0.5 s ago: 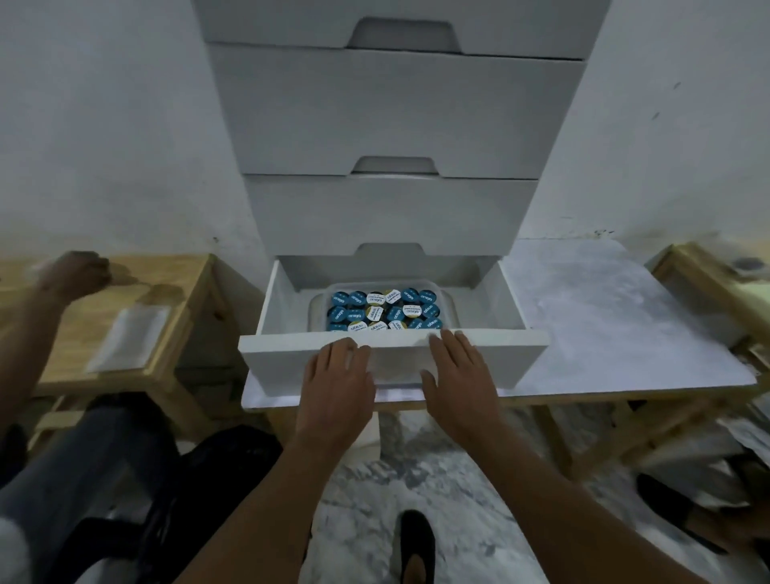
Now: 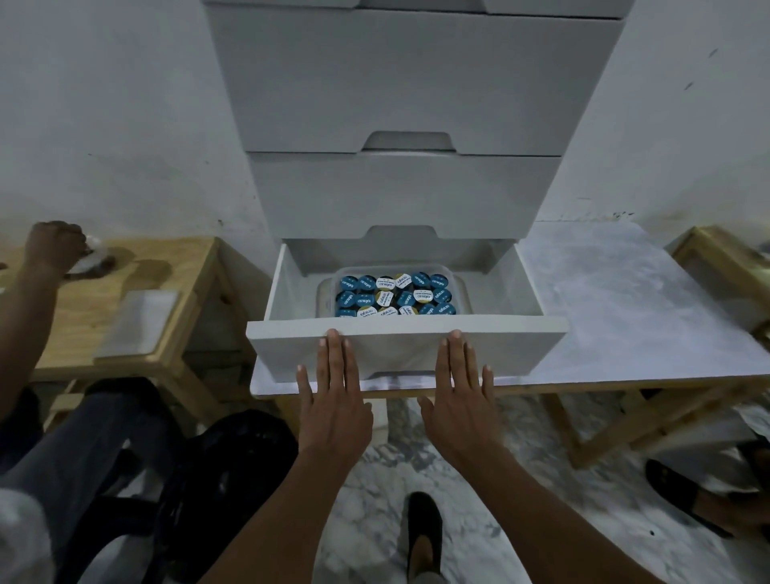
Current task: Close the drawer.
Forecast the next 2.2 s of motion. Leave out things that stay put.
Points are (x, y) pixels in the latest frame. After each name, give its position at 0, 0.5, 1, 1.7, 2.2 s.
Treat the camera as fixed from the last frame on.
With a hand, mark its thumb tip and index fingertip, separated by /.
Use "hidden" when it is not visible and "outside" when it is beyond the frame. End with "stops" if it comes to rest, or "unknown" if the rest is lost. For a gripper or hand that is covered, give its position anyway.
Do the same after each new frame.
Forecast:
white plastic drawer: (405, 341) (404, 304) (400, 280) (398, 262) (398, 259)
left hand: (363, 409)/(338, 348) (376, 356)/(344, 303) (376, 327)/(347, 280) (380, 287)/(352, 250) (376, 287)/(352, 246)
right hand: (424, 402)/(449, 349) (417, 346)/(447, 300) (415, 317)/(442, 271) (417, 286)/(443, 251) (416, 284)/(444, 247)

